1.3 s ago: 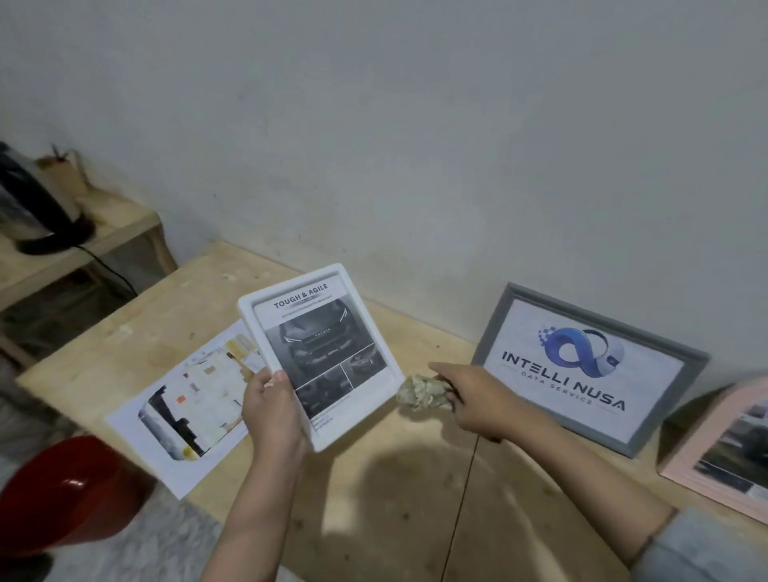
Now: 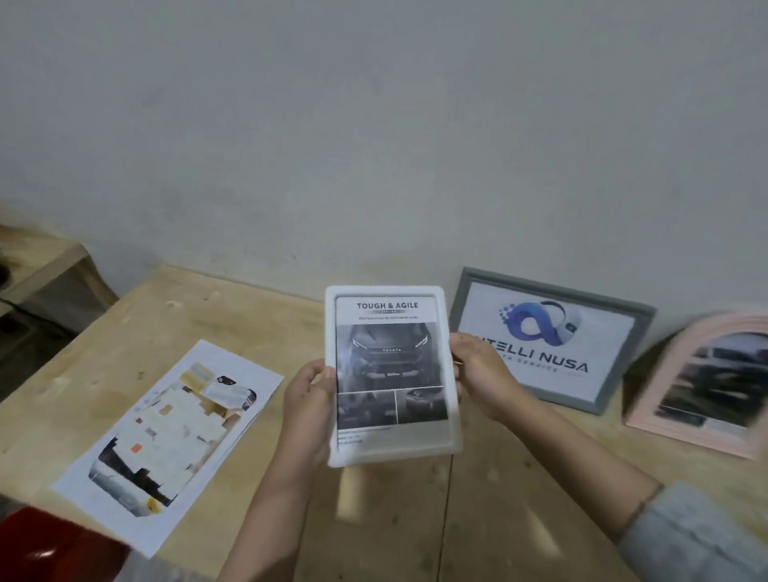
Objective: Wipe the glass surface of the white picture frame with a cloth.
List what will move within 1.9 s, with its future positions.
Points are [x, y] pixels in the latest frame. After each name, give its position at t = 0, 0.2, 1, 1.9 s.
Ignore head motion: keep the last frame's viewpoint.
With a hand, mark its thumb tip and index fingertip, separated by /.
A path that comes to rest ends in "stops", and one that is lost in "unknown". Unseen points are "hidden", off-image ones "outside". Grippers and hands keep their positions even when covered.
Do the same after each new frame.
white picture frame: [391, 373] [485, 410] outside outside
left hand: [331, 374]/[342, 371] [426, 403]/[438, 403] outside outside
right hand: [448, 338]/[427, 352] [545, 380]/[532, 395] outside outside

